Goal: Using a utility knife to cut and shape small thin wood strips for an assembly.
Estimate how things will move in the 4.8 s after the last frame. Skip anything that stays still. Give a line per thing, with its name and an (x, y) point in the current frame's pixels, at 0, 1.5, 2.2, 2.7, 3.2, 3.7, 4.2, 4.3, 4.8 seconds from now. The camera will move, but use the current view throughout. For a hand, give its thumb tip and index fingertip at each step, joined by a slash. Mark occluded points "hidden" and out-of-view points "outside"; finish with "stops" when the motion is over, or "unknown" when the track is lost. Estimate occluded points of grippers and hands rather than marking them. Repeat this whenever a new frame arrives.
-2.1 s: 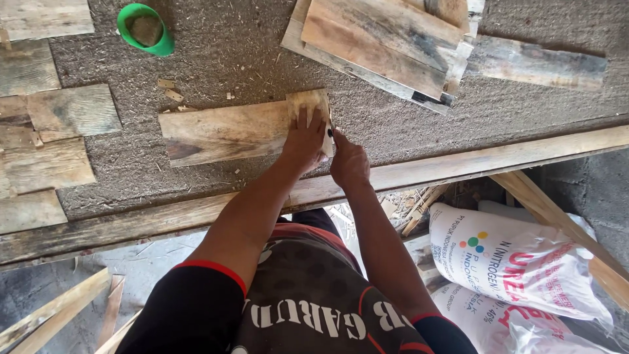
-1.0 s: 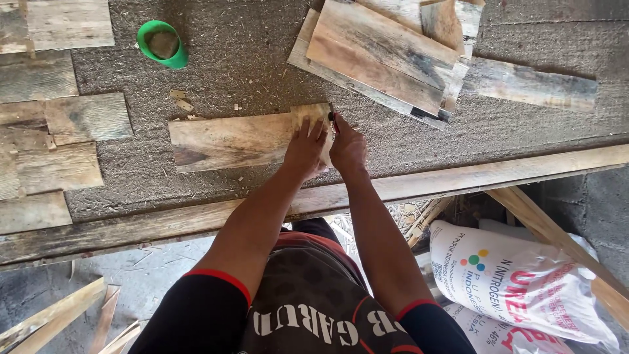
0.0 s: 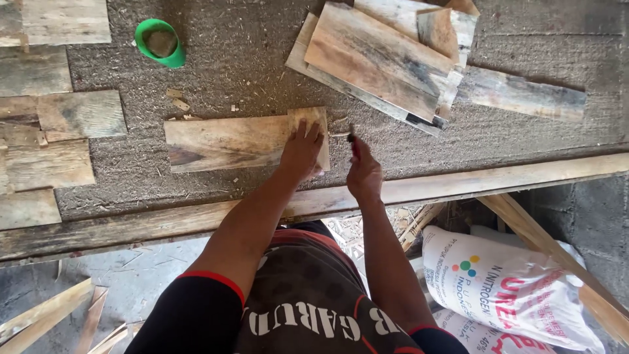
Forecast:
red utility knife: (354, 147) (375, 156) (382, 163) stops
long thin wood strip with dark streak: (244, 143) (244, 143) (244, 143) (244, 143) (253, 149) (253, 148) (254, 151) (254, 153) (285, 70)
small rectangular wood template: (309, 139) (271, 146) (273, 146) (273, 146) (279, 148) (289, 154) (295, 153) (296, 155) (317, 139)
left hand: (318, 173)/(321, 132) (248, 132)/(247, 116) (246, 157)/(236, 131) (202, 167)/(192, 160) (228, 166)/(225, 153) (257, 178)/(256, 177) (252, 174)/(250, 169) (251, 172)/(249, 170) (282, 183)/(278, 176)
right hand: (359, 156)/(357, 137) (378, 132)/(380, 132) (346, 133)/(347, 125) (377, 225)/(383, 218) (286, 179)/(306, 149) (307, 164)/(312, 154) (311, 155)/(309, 139) (310, 157)/(312, 142) (326, 156)/(330, 151)

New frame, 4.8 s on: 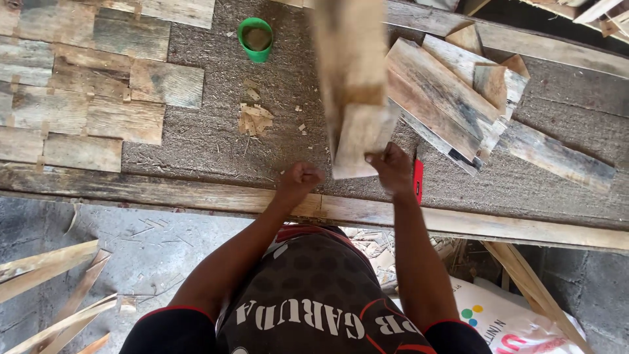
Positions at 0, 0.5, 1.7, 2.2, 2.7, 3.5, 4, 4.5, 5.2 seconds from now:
red utility knife: (418, 178) (418, 178) (384, 159) (368, 149) (361, 142) (363, 145) (365, 145) stops
long thin wood strip with dark streak: (350, 74) (374, 105) (359, 147) (361, 145) (364, 146) (366, 150) stops
small rectangular wood template: (363, 140) (345, 143) (331, 146) (331, 141) (329, 141) (330, 148) stops
left hand: (320, 173)/(317, 168) (320, 157)/(315, 149) (311, 141)/(295, 122) (291, 140)/(295, 129) (294, 140)/(294, 131) (299, 141)/(300, 129) (300, 140)/(301, 128) (303, 139)/(302, 128) (300, 139)/(292, 123)
right hand: (367, 157)/(371, 153) (344, 160)/(345, 164) (373, 167)/(379, 163) (360, 157)/(370, 155) (353, 152)/(364, 143) (355, 154)/(361, 155) stops

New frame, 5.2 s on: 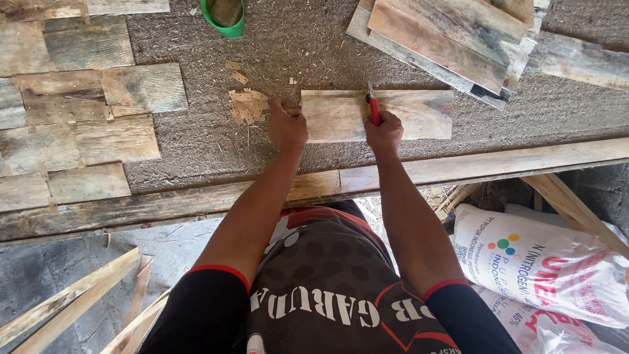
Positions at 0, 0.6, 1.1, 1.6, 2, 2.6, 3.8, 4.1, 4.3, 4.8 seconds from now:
red utility knife: (374, 110) (373, 110) (372, 109) (371, 108) (371, 108) (371, 106) (365, 132) stops
left hand: (298, 116)/(285, 100) (297, 116)/(290, 102) (293, 114)/(288, 99) (292, 113)/(289, 99) (295, 114)/(290, 99) (329, 127)/(339, 118) (342, 130)/(352, 116) (343, 130)/(352, 117) (343, 128)/(353, 116) (338, 123)/(344, 117)
right hand: (367, 119)/(371, 120) (366, 118)/(370, 121) (364, 117)/(367, 119) (362, 117)/(368, 118) (361, 117)/(368, 117) (363, 116)/(367, 117) (364, 156)/(370, 126) stops

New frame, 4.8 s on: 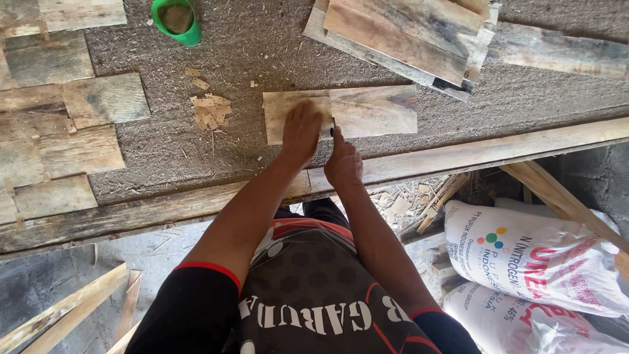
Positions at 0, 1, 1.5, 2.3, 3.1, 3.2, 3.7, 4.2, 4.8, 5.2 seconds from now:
left hand: (310, 129)/(316, 123) (298, 161)/(295, 118) (304, 157)/(316, 123) (267, 139)/(252, 120) (266, 148)/(254, 131) (267, 147)/(255, 131) (311, 163)/(300, 136) (307, 158)/(304, 134) stops

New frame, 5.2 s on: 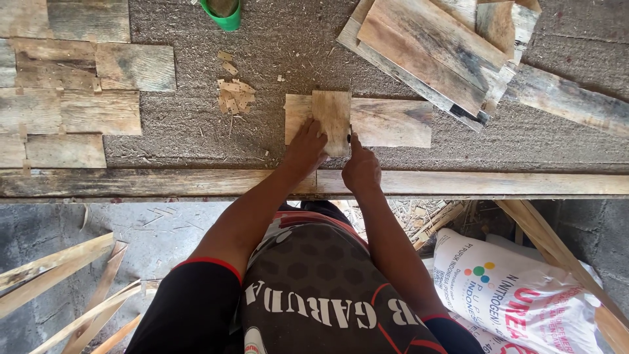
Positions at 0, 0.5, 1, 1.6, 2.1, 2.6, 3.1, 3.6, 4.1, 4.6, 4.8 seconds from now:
red utility knife: (352, 140) (351, 139) (350, 137) (349, 138) (348, 144) (348, 160) (354, 124) (350, 116) (350, 134) (349, 157) (349, 163)
left hand: (326, 158)/(324, 137) (329, 151)/(323, 138) (326, 144)/(330, 121) (331, 156)/(338, 128) stops
right hand: (354, 163)/(355, 133) (353, 162)/(355, 133) (354, 158)/(353, 131) (351, 160)/(350, 133) (349, 166)/(350, 138) (350, 183)/(350, 156) (353, 147)/(358, 119) (353, 138)/(356, 111) (356, 154)/(350, 129) (354, 181)/(349, 155) (354, 183)/(350, 156)

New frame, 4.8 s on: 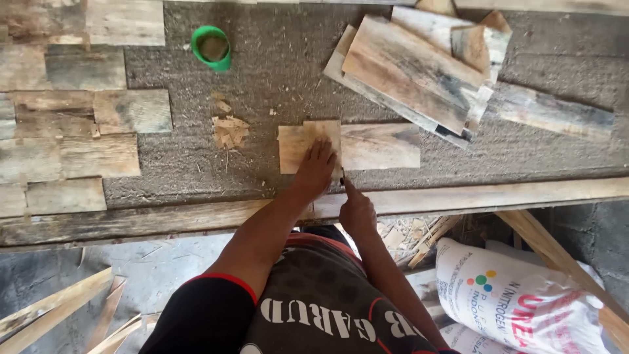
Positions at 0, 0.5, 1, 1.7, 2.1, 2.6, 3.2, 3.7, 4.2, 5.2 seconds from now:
red utility knife: (345, 183) (346, 186) (347, 141) (344, 139) (346, 154) (347, 172) (354, 168) (346, 138) (345, 149) (367, 160)
right hand: (352, 202)/(346, 176) (353, 204)/(348, 179) (349, 159)/(350, 136) (352, 155)/(344, 134) (352, 171)/(347, 149) (352, 191)/(346, 168) (357, 184)/(354, 161) (349, 157)/(349, 131) (352, 165)/(346, 142) (365, 182)/(358, 160)

